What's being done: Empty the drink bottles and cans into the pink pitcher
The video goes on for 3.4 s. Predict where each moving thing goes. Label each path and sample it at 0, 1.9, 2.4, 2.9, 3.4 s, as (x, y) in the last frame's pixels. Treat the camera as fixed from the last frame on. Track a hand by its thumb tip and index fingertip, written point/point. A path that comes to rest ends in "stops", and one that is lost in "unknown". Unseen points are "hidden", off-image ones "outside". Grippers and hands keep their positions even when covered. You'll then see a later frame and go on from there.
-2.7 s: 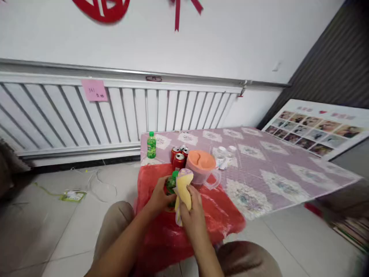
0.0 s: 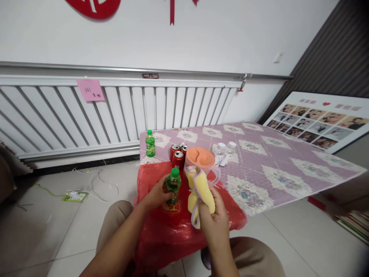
yellow cloth: (199, 194) (186, 195) (183, 205) (183, 200) (182, 198)
right hand: (202, 199)/(205, 182) (185, 194)/(187, 181) (181, 201)/(181, 191) (182, 198)/(184, 186) (181, 197)/(184, 185)

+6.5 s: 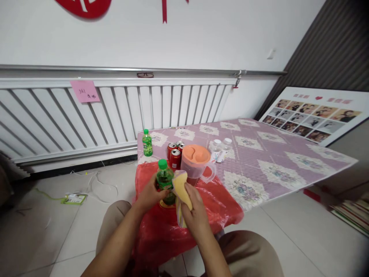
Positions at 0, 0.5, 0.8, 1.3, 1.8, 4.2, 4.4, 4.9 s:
green plastic tea bottle: hidden (165, 182) (162, 177) (163, 182) (180, 188) (234, 157) stops
yellow cloth: (182, 194) (185, 213) (179, 223) (205, 200) (207, 202) (208, 205) stops
right hand: (184, 201)/(184, 184) (184, 200)/(179, 195) (186, 214)/(178, 208) (208, 211)/(205, 197) (196, 213)/(197, 191) (228, 166)/(233, 162) (227, 166)/(234, 162) (237, 174)/(237, 174)

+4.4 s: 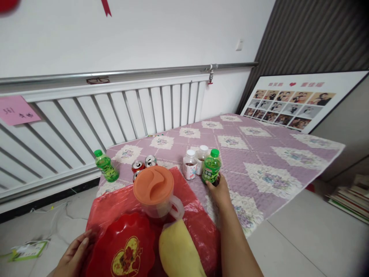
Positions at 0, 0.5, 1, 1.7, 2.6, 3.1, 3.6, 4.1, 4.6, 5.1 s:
green plastic tea bottle: (107, 167) (107, 167) (107, 167) (107, 167) (107, 166) (107, 165) (114, 194) (124, 238) (125, 232) (124, 233)
green bottle cap: (98, 153) (98, 153) (98, 153) (98, 153) (96, 151) (95, 149) (103, 178) (115, 221) (117, 218) (101, 228)
right hand: (206, 180)/(214, 171) (217, 191)/(219, 188) (192, 216)/(191, 215) (198, 212)/(198, 211) (198, 211)/(200, 209) (196, 212)/(198, 212) (196, 213)/(197, 213) (195, 214)/(195, 214) (178, 222)/(180, 214) (88, 234)/(104, 211)

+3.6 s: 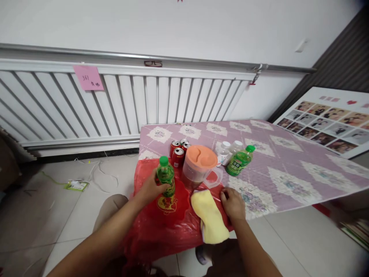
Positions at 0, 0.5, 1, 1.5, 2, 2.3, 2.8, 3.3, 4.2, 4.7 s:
green plastic tea bottle: (160, 160) (168, 191) (169, 188) stops
green bottle cap: (161, 146) (171, 176) stops
right hand: (222, 192)/(221, 193) (222, 192)/(221, 193) (223, 186)/(221, 183) (165, 175)/(172, 166) (168, 175)/(169, 172) (168, 177)/(171, 167) (169, 176)/(174, 166) (169, 177)/(175, 166) (170, 177)/(175, 165) (170, 175)/(172, 169)

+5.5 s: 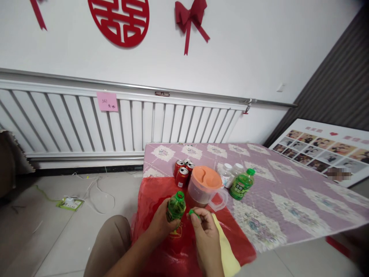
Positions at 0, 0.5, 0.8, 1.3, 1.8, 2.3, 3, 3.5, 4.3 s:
green bottle cap: (191, 212) (191, 220) (192, 222) (187, 226) (174, 231) (165, 232) (149, 194) (153, 193) (154, 193)
left hand: (178, 221)/(177, 203) (178, 222)/(178, 200) (179, 223)/(176, 198) (170, 228)/(171, 219) (173, 242)/(171, 234) (164, 240)/(165, 229) (148, 197)/(151, 192) (152, 195)/(156, 192) (174, 219)/(171, 189)
right hand: (192, 212)/(193, 212) (192, 220)/(191, 216) (194, 222)/(193, 222) (189, 224)/(188, 225) (172, 233)/(178, 237) (162, 236)/(169, 239) (162, 246)/(161, 249) (159, 253)/(157, 256) (158, 254)/(158, 258)

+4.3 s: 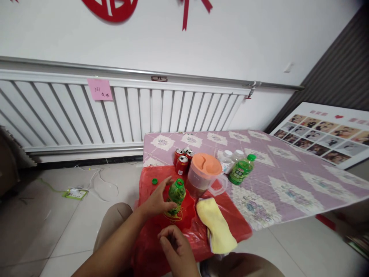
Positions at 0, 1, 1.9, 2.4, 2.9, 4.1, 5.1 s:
yellow cloth: (216, 225) (216, 225) (213, 218) (212, 216) (214, 219) (214, 224) (214, 224)
pink pitcher with orange lid: (204, 174) (204, 174) (204, 174) (204, 174) (204, 174) (206, 171) (229, 180)
left hand: (175, 205)/(171, 177) (177, 206)/(176, 188) (177, 205)/(175, 189) (178, 205)/(174, 189) (178, 205)/(176, 187) stops
right hand: (160, 237)/(160, 239) (170, 232)/(170, 235) (210, 240)/(209, 228) (216, 235)/(211, 231) (200, 232)/(199, 213) (224, 166)/(224, 181) (257, 169)/(259, 185)

